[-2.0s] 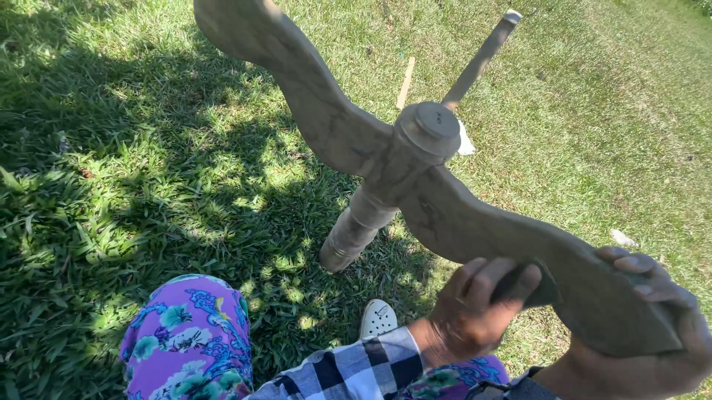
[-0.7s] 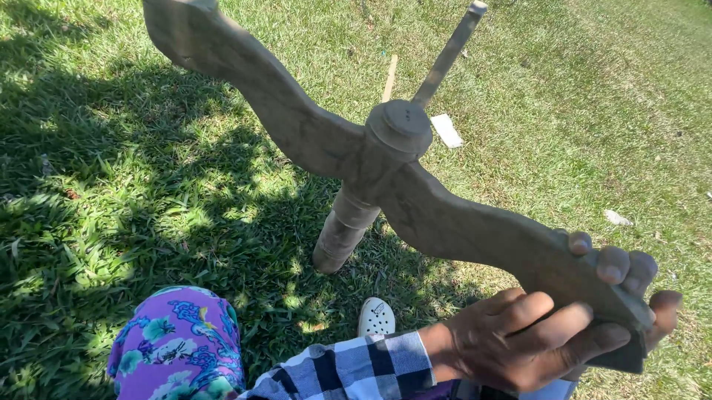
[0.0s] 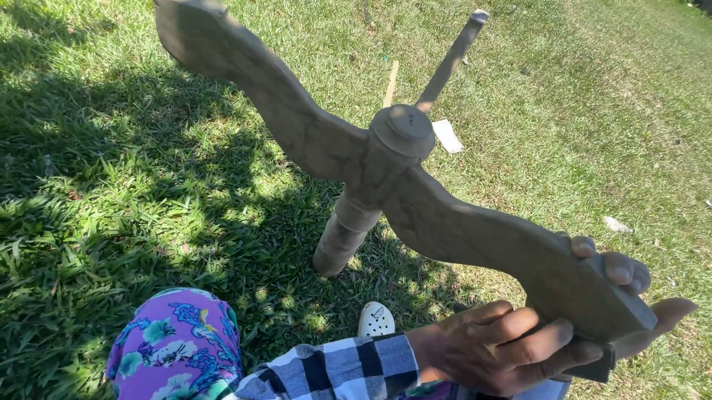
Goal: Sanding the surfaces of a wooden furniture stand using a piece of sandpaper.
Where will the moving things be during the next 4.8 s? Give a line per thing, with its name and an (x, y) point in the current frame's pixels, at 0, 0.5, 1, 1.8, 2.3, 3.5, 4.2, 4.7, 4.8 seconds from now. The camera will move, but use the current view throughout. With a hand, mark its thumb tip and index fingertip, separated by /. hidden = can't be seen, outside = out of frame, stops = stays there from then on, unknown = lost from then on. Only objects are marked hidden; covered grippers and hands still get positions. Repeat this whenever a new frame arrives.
three-legged wooden pedestal stand: (363, 204) (364, 199) (364, 203) (364, 208) hidden (382, 214) (334, 246) (292, 245) (278, 244)
folded dark sandpaper: hidden (625, 355) (621, 366) (470, 245) (424, 224) (349, 135) (215, 151) (159, 202) (161, 206)
right hand: (640, 335)/(685, 302) (649, 341)/(683, 306) (642, 345)/(645, 310) (694, 364)/(625, 330) unknown

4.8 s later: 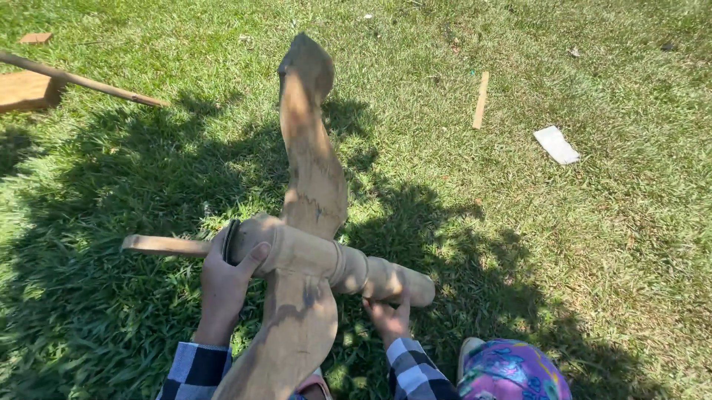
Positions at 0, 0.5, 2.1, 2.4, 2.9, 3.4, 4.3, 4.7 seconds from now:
three-legged wooden pedestal stand: (339, 267) (339, 262) (477, 284) (461, 264) (401, 255) (380, 217) (382, 210) (382, 210)
folded dark sandpaper: (231, 241) (223, 251) (324, 281) hidden hidden hidden (260, 285) (276, 291)
left hand: (265, 245)/(239, 225) (247, 247)/(235, 244) (328, 242)/(355, 246) (354, 266)/(366, 267) (330, 336)/(328, 332) (354, 355)/(354, 354) (263, 303)/(250, 291) (278, 307)/(266, 294)
right hand: (406, 284)/(377, 280) (413, 265)/(386, 261) unknown

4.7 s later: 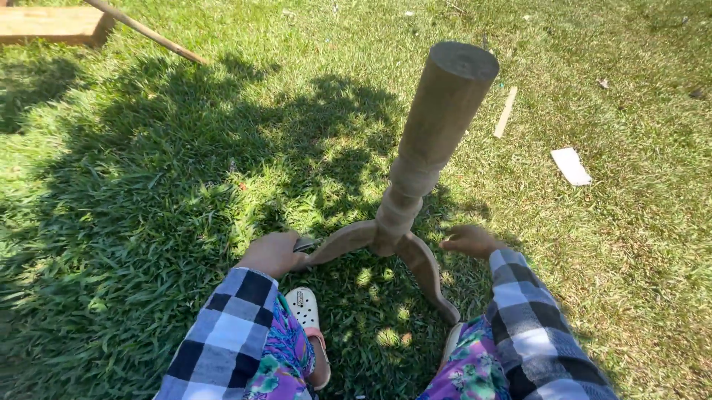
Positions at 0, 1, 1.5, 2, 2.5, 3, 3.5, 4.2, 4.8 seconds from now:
three-legged wooden pedestal stand: (406, 197) (407, 192) (401, 201) (395, 212) (386, 215) (386, 215) (403, 228) (407, 217) (402, 216)
folded dark sandpaper: (304, 244) (338, 246) (326, 237) (321, 205) (297, 222) (314, 205) (502, 130) (505, 111) (466, 99)
left hand: (304, 258)/(294, 245) (335, 263)/(324, 253) (328, 252)/(314, 238) (331, 212)/(319, 196) (299, 199)/(312, 195) (319, 193)/(328, 187) (495, 166)/(507, 110) (505, 119)/(501, 90) (429, 114)/(458, 93)
right hand: (442, 241)/(451, 226) (416, 182)/(441, 148) (411, 173)/(440, 145) (393, 197)/(432, 169) (415, 200)/(449, 151) (423, 208)/(461, 167) (417, 205)/(458, 160) (416, 192)/(471, 147) (415, 192)/(466, 144)

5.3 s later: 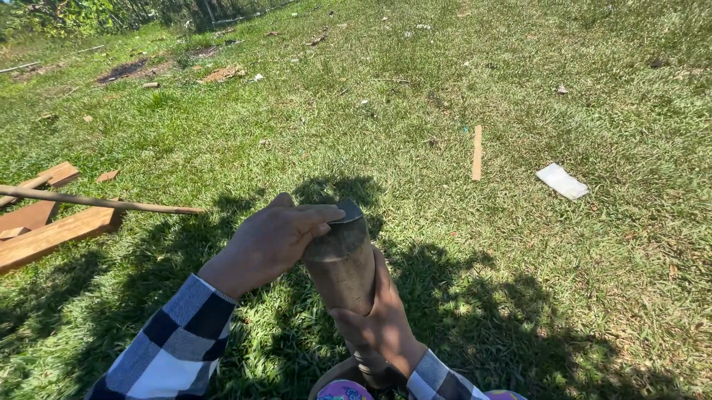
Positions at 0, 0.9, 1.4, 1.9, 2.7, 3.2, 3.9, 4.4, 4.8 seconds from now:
folded dark sandpaper: (344, 212) (342, 216) (347, 218) (314, 222) (310, 231) (352, 229) (342, 252) (345, 245) (349, 210)
left hand: (325, 240)/(339, 223) (319, 242)/(339, 221) (319, 244)/(339, 223) (293, 248)/(311, 225) (283, 266)/(309, 239) (322, 256)/(344, 237) (308, 287)/(338, 258) (311, 281)/(339, 253) (323, 236)/(343, 214)

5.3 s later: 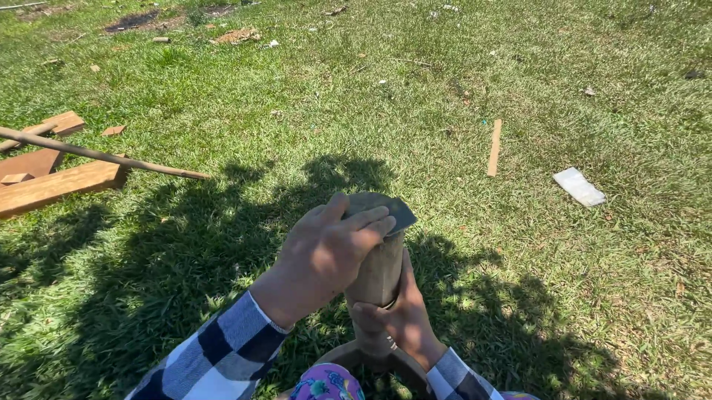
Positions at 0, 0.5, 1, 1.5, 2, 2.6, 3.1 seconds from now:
folded dark sandpaper: (397, 217) (394, 240) (378, 236) (392, 236) (396, 212) (395, 210) (358, 243)
left hand: (365, 244)/(387, 222) (356, 271)/(383, 241) (339, 265)/(368, 238) (353, 269)/(376, 238) (366, 253)/(388, 222) (362, 248)/(386, 218) (320, 285)/(351, 247)
right hand: (358, 310)/(397, 245) (357, 311)/(395, 243) (356, 312)/(395, 246) (355, 313)/(397, 245) (353, 313)/(395, 244) (354, 310)/(393, 242) (393, 301)/(405, 254)

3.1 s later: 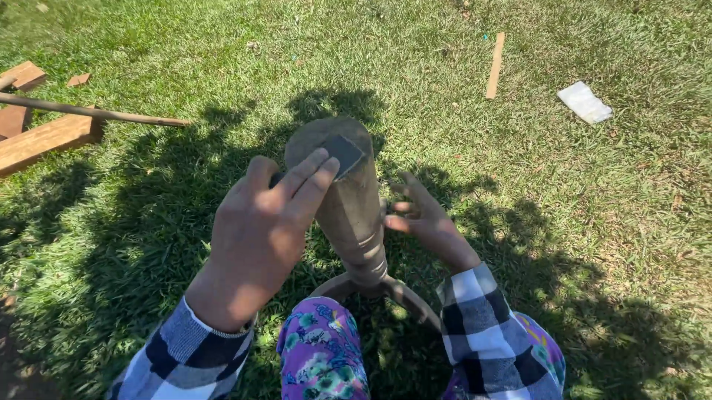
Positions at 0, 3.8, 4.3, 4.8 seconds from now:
three-legged wooden pedestal stand: (358, 242) hidden (214, 230) (242, 261)
folded dark sandpaper: (338, 156) (269, 216) (260, 225) (261, 239)
left hand: (300, 205)/(330, 159) (263, 245)/(263, 220) (256, 248)/(253, 225) (258, 265)/(257, 243)

